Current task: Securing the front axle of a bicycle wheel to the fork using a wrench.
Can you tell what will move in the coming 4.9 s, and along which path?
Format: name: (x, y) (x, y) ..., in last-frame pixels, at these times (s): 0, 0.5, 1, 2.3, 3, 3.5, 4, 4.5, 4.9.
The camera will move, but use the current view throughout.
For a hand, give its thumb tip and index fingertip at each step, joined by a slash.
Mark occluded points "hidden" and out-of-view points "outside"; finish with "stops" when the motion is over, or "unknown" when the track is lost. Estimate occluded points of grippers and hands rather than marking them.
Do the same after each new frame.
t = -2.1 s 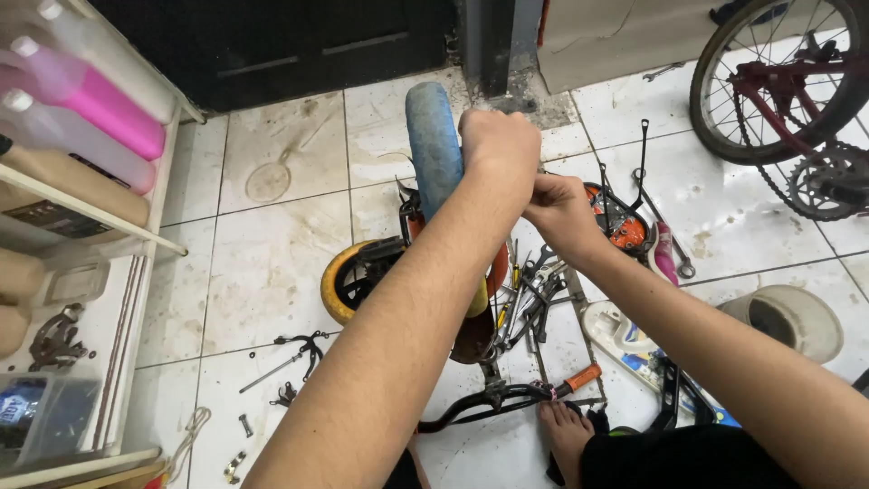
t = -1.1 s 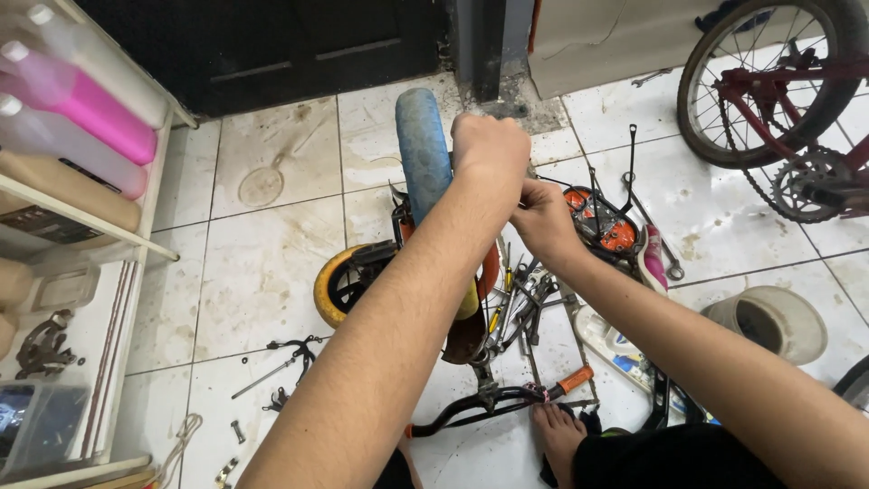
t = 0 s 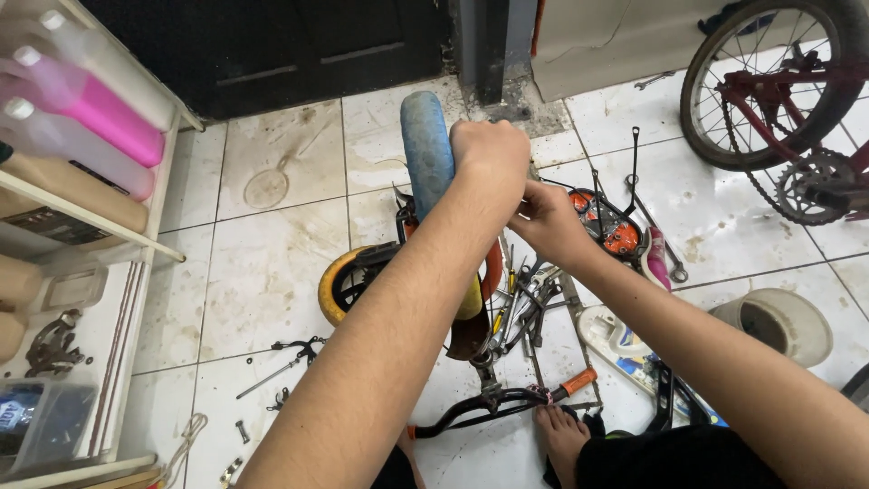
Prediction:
small orange bicycle with blue and yellow front tire: (434, 204) (457, 268) (446, 226) stops
left hand: (494, 173)/(498, 166) (512, 132)/(510, 136) (344, 202)/(354, 230) (385, 202)/(395, 221) (396, 207)/(400, 211) stops
right hand: (489, 215)/(492, 201) (500, 210)/(490, 201) (491, 200)/(488, 182) (481, 196)/(483, 182) (488, 196)/(483, 184) (492, 194)/(484, 188) (493, 195)/(486, 188) (492, 189)/(483, 194) (491, 176)/(492, 214)

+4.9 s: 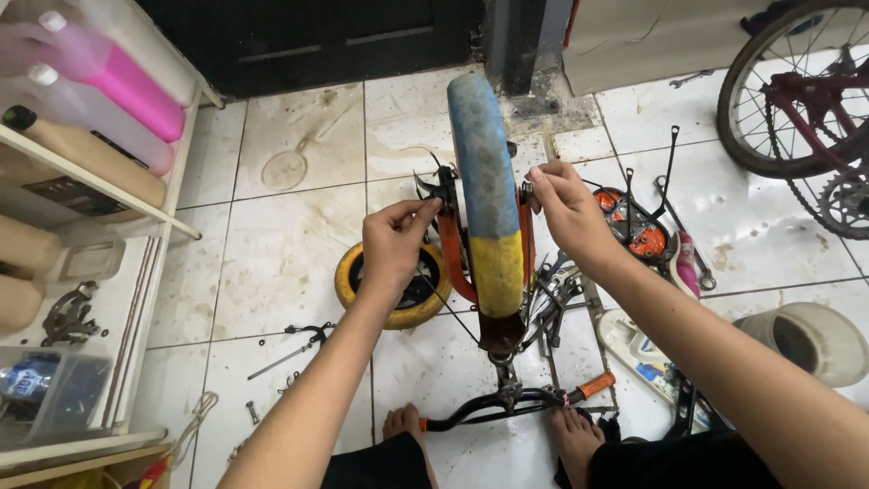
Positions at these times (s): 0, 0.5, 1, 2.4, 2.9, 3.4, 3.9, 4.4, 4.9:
small metal axle nut: (530, 189) (525, 184) (558, 186) hidden hidden hidden hidden hidden hidden
thin metal fender stay: hidden (531, 260) (545, 248) (543, 255) (540, 232) (537, 209) (533, 204) (543, 226) (541, 232)
left hand: (436, 205)/(437, 208) (434, 207)/(435, 210) (427, 200)/(432, 206) (414, 259)/(416, 271) (385, 368)/(391, 361) (378, 387)/(384, 393) (345, 269)/(345, 264) (434, 209)/(436, 198) (430, 215)/(437, 207)
right hand: (538, 172)/(535, 212) (530, 173)/(511, 183) (573, 176)/(544, 191) (563, 197)/(550, 203) (552, 202)/(538, 210) (544, 204)/(531, 214) (544, 203)/(529, 209) (559, 196)/(542, 198) (555, 189)/(549, 190)

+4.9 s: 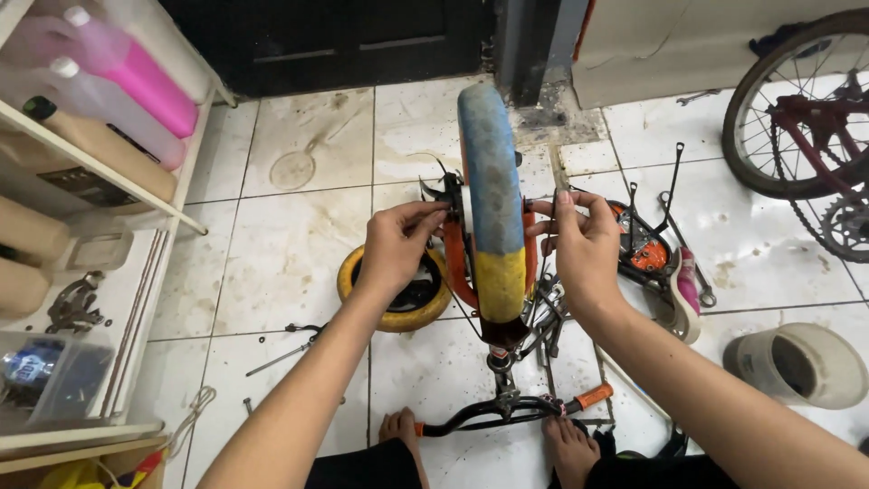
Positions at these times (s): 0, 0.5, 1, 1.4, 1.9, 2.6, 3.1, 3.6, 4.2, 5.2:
thin metal fender stay: (551, 238) (543, 248) (536, 251) (532, 255) stops
left hand: (441, 215)/(448, 208) (441, 215)/(451, 208) (444, 214)/(452, 207) (444, 213)/(452, 205) (446, 214)/(452, 205) (451, 220)/(438, 200) (530, 390)/(507, 367) (515, 369)/(522, 351) (525, 359)/(531, 336) (520, 363)/(528, 333)
right hand: (568, 195)/(561, 197) (559, 193)/(552, 195) (549, 205)/(541, 203) (545, 209)/(540, 209) (536, 205)/(547, 200) (537, 206)/(543, 199) (533, 215)/(530, 209) (533, 217)/(529, 212) (535, 215)/(530, 217) (543, 204)/(538, 194)

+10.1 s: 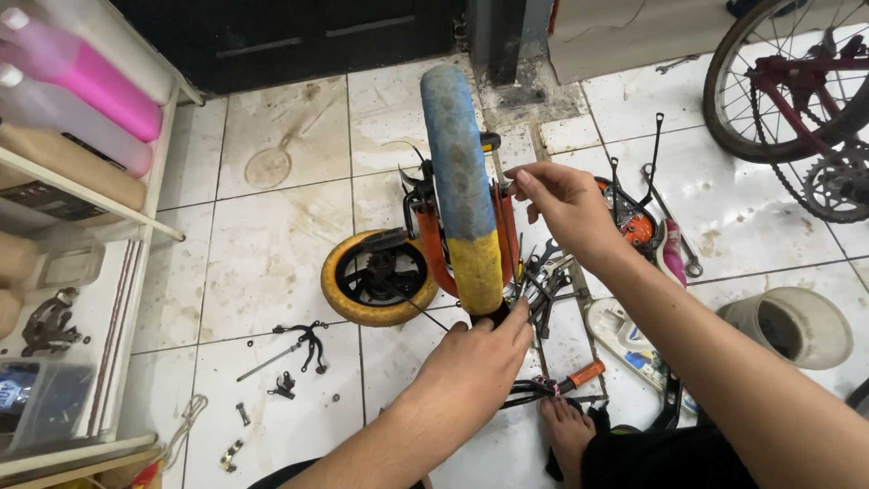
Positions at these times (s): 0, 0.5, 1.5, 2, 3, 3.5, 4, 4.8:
small orange bicycle with blue and yellow front tire: (466, 215) (460, 213) (469, 214) (468, 214) (447, 230) (276, 281) stops
left hand: (497, 363)/(511, 329) (492, 364)/(509, 329) (470, 378)/(497, 345) (458, 358)/(470, 323) (405, 363)/(419, 303) (309, 322)/(307, 302) (303, 332)/(298, 322) (321, 328)/(325, 331)
right hand: (521, 181)/(508, 177) (522, 184)/(502, 179) (558, 268)/(557, 270) (529, 295)/(528, 290) (428, 360)/(448, 346) (314, 343)/(313, 333) (326, 343)/(330, 335) (333, 330)/(337, 329)

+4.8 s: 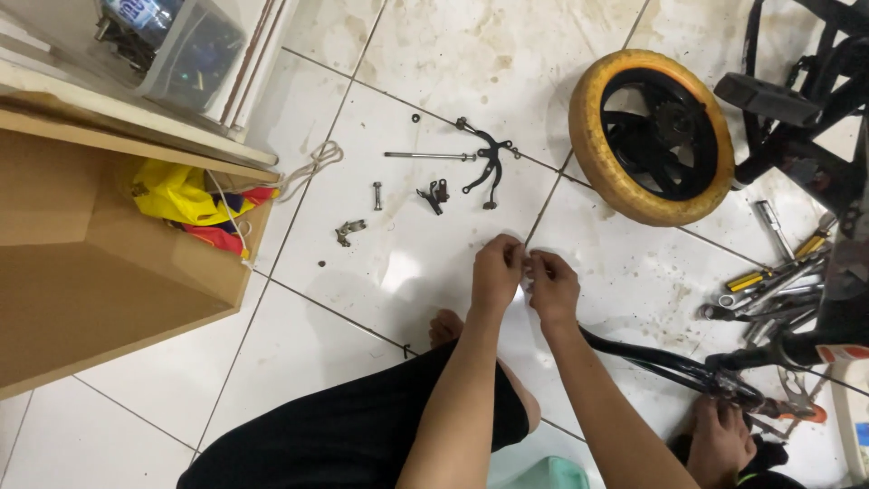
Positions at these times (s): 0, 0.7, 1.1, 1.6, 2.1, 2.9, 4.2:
black forked brake caliper arm: (489, 167) (489, 167) (489, 167) (489, 167) (490, 224) (507, 239) (493, 234)
small black metal brackets: (433, 196) (455, 221) (449, 230) hidden hidden (458, 250) (449, 249)
left hand: (521, 247)/(519, 252) (459, 234)/(445, 220) (446, 242)/(436, 237) (480, 248)/(469, 239) (480, 251)/(480, 251) (493, 264)/(494, 266) (458, 248)/(445, 244)
right hand: (535, 259)/(535, 258) (525, 272)/(528, 276) (512, 284)/(517, 289) (504, 293)/(510, 298) (502, 294)/(508, 299) (504, 296)/(508, 301) (509, 249)/(506, 223)

